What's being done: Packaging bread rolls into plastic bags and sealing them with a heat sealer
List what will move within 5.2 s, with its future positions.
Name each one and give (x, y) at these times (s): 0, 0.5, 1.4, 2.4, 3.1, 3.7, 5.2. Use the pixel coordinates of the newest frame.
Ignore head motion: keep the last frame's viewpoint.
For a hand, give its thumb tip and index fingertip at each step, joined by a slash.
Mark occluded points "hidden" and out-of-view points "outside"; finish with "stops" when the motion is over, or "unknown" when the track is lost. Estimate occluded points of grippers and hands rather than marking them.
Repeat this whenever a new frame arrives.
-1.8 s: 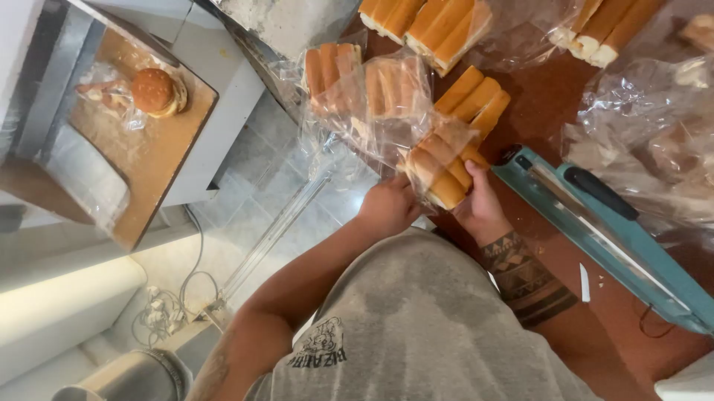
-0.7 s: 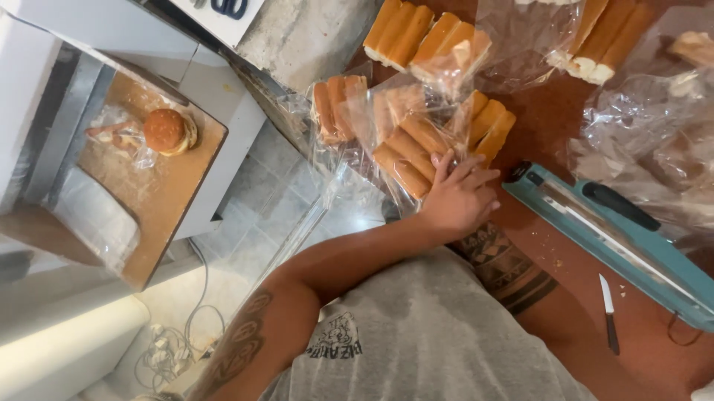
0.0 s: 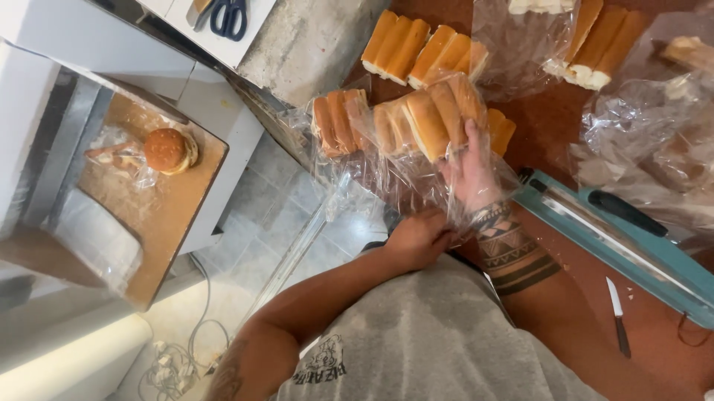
block of bread rolls: (444, 115) (448, 55) outside stops
clear plastic bag: (441, 156) (442, 103) outside outside stops
clear plastic bag: hidden hidden hidden outside outside outside (362, 147)
left hand: (454, 236)/(449, 228) (417, 187)/(409, 184) (329, 199)/(335, 195) (432, 239)/(435, 234) (428, 270)/(423, 251) (574, 213)/(587, 142) (278, 161)/(295, 162)
right hand: (474, 121)/(461, 120) (467, 65)/(449, 71) (470, 8)/(471, 0) outside outside outside (470, 160)/(460, 163)

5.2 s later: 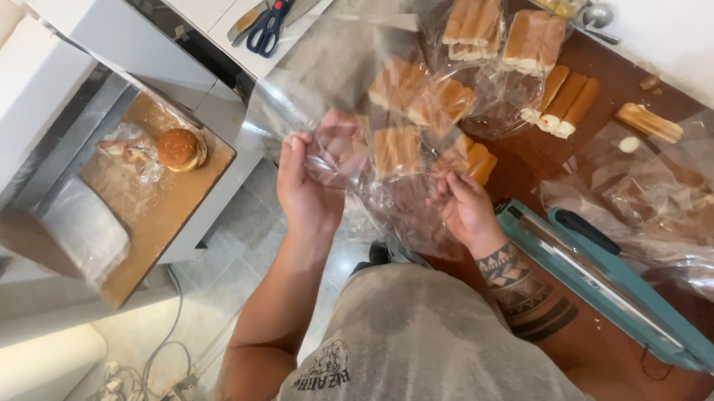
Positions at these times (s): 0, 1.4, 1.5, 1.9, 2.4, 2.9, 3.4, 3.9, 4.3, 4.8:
clear plastic bag: (363, 145) (416, 179) (412, 180) (404, 195) (401, 198) (401, 196) (407, 205) (446, 192) (473, 188) (484, 184)
left hand: (294, 137)/(308, 140) (315, 189)/(319, 197) (312, 188)/(320, 193) (307, 180)/(311, 185) (304, 187)/(307, 190) (337, 193)/(330, 193) (424, 209)/(414, 224) (430, 197)/(439, 192) (460, 256)/(462, 254) (475, 305)/(488, 281)
right hand: (452, 174)/(444, 176) (505, 168)/(503, 170) (504, 168)/(500, 170) (498, 174)/(494, 174) (491, 177)/(487, 175) (487, 176)/(506, 166) (427, 213)/(430, 218) (435, 214)/(431, 208) (440, 167)/(447, 164) (541, 128)/(480, 103)

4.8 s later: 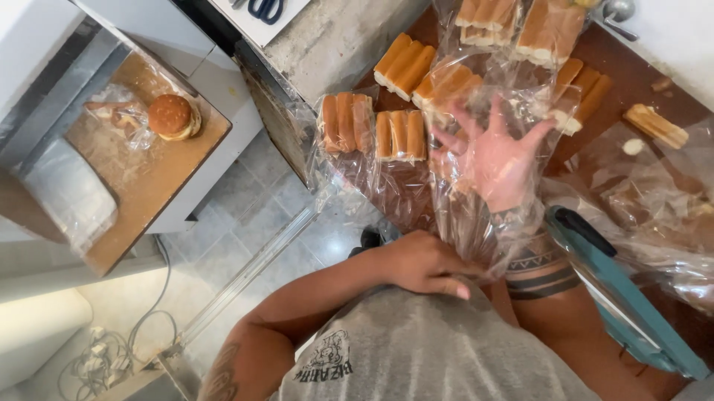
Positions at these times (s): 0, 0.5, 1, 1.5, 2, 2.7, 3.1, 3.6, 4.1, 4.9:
block of bread rolls: (404, 66) (404, 66) (404, 66) (404, 66) (404, 66) (409, 63) (410, 55) (408, 8) (488, 165) (440, 202)
clear plastic bag: (489, 178) (428, 179) (387, 156) (395, 142) (395, 142) (395, 142) (395, 142) (395, 142) (395, 142) (389, 139)
left hand: (470, 300)/(485, 277) (341, 130)/(348, 138) (325, 109)/(314, 109) (377, 195)/(369, 162) (386, 103)/(382, 82) (414, 56)/(399, 52) (414, 44)/(404, 45) (396, 0)/outside (474, 194)/(453, 162) (407, 182)/(411, 172)
right hand: (557, 124)/(495, 93) (499, 168)/(487, 138) (436, 186)/(454, 166) (448, 237)/(477, 205) (476, 234)/(479, 219) (455, 301)/(455, 305) (453, 289)/(454, 291) (462, 254)/(465, 247) (511, 176)/(509, 156) (458, 190)/(450, 194)

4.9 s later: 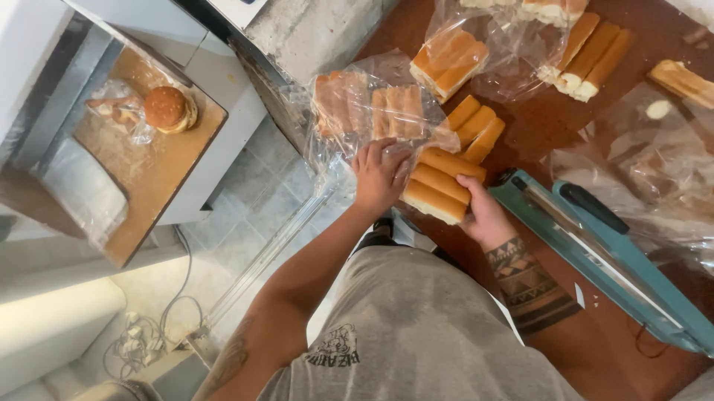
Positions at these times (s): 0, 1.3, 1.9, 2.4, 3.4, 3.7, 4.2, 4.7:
block of bread rolls: (442, 185) (395, 95) (400, 87) (392, 28) (385, 42) stops
clear plastic bag: (385, 120) (399, 127) (410, 125) (397, 74) (379, 67) stops
clear plastic bag: hidden hidden hidden hidden hidden (681, 159) outside outside
left hand: (406, 166)/(409, 154) (412, 186)/(389, 128) (386, 211)/(386, 207) (343, 141)/(347, 143) (312, 119)/(322, 131) (334, 137)/(331, 150) (420, 170)/(422, 181) outside
right hand: (459, 172)/(453, 176) (417, 91)/(407, 94) (424, 82)/(408, 87) (408, 18)/(396, 36) (419, 154)/(420, 146) (709, 170)/outside outside outside

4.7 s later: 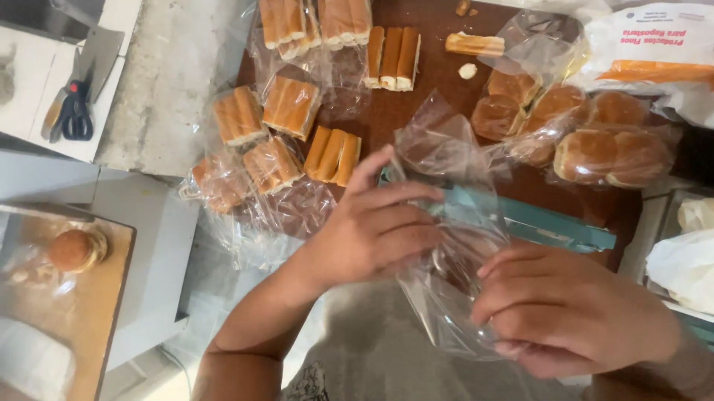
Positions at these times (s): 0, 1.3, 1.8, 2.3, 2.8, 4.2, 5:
clear plastic bag: (452, 234) (339, 279) (311, 282) (320, 270) (320, 266) (310, 276) (296, 228)
left hand: (444, 247)/(440, 243) (261, 289)/(262, 287) (222, 280)/(229, 279) (236, 272)/(248, 272) (254, 275)/(258, 269) (302, 351)/(317, 335) (226, 188)/(228, 192)
right hand: (501, 350)/(504, 339) (405, 262)/(398, 270) (388, 264)/(389, 276) (392, 257)/(391, 258) (383, 257)/(396, 256) (310, 222)/(333, 207) (288, 241)/(277, 203)

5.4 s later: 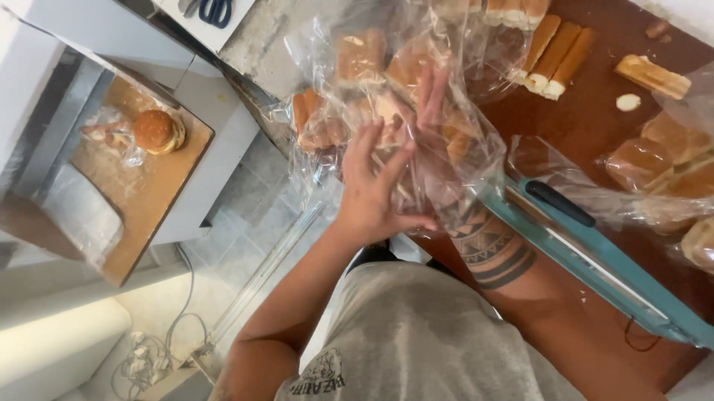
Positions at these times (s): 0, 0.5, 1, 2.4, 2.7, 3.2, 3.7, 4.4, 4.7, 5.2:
block of bread rolls: (457, 138) (457, 138) (457, 138) (461, 131) (469, 98) (486, 75) (473, 150) (422, 156) (411, 134) (421, 101)
clear plastic bag: (407, 111) (353, 80) (360, 66) (401, 88) (390, 66) (387, 54) (377, 68) (381, 101) (385, 104) (413, 125)
left hand: (440, 231)/(409, 145) (373, 149)/(371, 142) (367, 130)/(369, 120) (438, 121)/(439, 125) (431, 103)/(434, 106) (433, 97)/(434, 103) (363, 124)/(354, 128) (374, 158)/(384, 148) (417, 171)/(424, 165) (416, 221)/(424, 217)
right hand: (427, 138)/(441, 70) (378, 76)/(379, 52) (364, 68)/(364, 59) (471, 136)/(477, 146) (466, 116)/(493, 112) (528, 99)/(508, 78) (526, 144)/(494, 130) (463, 152)/(438, 151) (450, 138)/(429, 138) (471, 104)/(440, 100)

